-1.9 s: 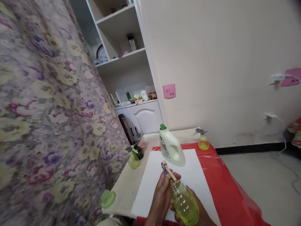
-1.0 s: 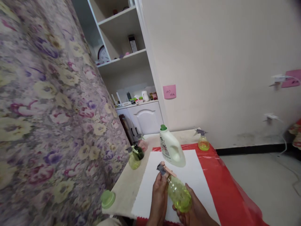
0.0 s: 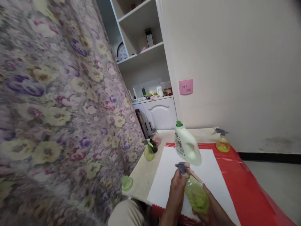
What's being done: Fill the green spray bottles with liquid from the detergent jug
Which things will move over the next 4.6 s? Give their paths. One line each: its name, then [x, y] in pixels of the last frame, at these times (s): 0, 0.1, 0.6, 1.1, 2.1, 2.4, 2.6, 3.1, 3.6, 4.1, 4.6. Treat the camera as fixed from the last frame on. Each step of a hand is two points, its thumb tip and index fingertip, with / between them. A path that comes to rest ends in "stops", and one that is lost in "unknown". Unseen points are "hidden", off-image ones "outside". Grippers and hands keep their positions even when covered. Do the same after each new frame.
yellow-green spray bottle with pink trigger: [196, 193] [196, 194] [193, 189] [189, 187] [191, 187] [189, 185] [192, 186] [198, 186] [202, 186] stops
left hand: [186, 175]/[187, 166] [186, 174]/[186, 165] [183, 173]/[182, 162] [182, 169]/[181, 161] [186, 172]/[182, 160] [187, 170]/[184, 160] [190, 171]/[188, 164] [198, 174]/[197, 167] [197, 173]/[197, 165] [206, 186]/[202, 171] [207, 194]/[202, 173]
right hand: [199, 186]/[191, 197] [199, 186]/[189, 195] [200, 185]/[194, 193] [197, 183]/[189, 189] [198, 185]/[187, 188] [199, 186]/[187, 184] [195, 198]/[193, 176] [199, 198]/[195, 172] [199, 195]/[199, 170] [199, 190]/[204, 175] [199, 191]/[205, 176]

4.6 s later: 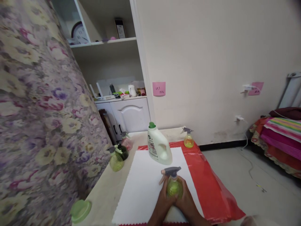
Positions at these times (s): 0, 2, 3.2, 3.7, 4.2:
yellow-green spray bottle with pink trigger: [174, 186] hidden [191, 146] stops

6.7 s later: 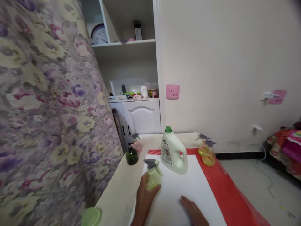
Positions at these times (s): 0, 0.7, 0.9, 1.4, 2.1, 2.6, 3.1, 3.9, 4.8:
light green spray bottle: [153, 180] [203, 218] outside [205, 223] [205, 222] [208, 222] [204, 216] [195, 219] [194, 216]
grey spray head with green trigger: [152, 164] [191, 173] [194, 177] [190, 177] [186, 180] [189, 177] [186, 175] [163, 158] [151, 167]
left hand: [157, 185]/[148, 174] [190, 187]/[190, 180] [194, 189]/[197, 183] [192, 191]/[192, 182] [189, 190]/[190, 184] [194, 189]/[195, 182] [196, 183]/[190, 177] [173, 162]/[171, 157] [154, 169]/[151, 166]

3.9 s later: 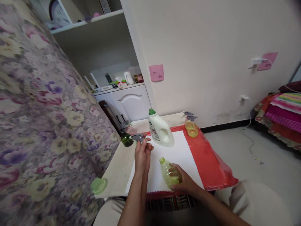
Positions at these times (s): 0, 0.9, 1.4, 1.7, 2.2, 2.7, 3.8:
light green spray bottle: [170, 175] [171, 173] [171, 171] [164, 163] [155, 158] stops
grey spray head with green trigger: [139, 137] [142, 146] [141, 151] [141, 150] stops
left hand: [146, 139]/[146, 136] [143, 148]/[142, 146] [142, 153]/[141, 151] [141, 156]/[143, 150] [149, 164]/[149, 154] [154, 168]/[150, 154] [155, 170]/[151, 153]
right hand: [172, 191]/[171, 165] [171, 187]/[172, 164] [171, 184]/[172, 163] [162, 173]/[165, 155] [153, 166]/[158, 150] [165, 151]/[169, 142] [155, 125]/[160, 126]

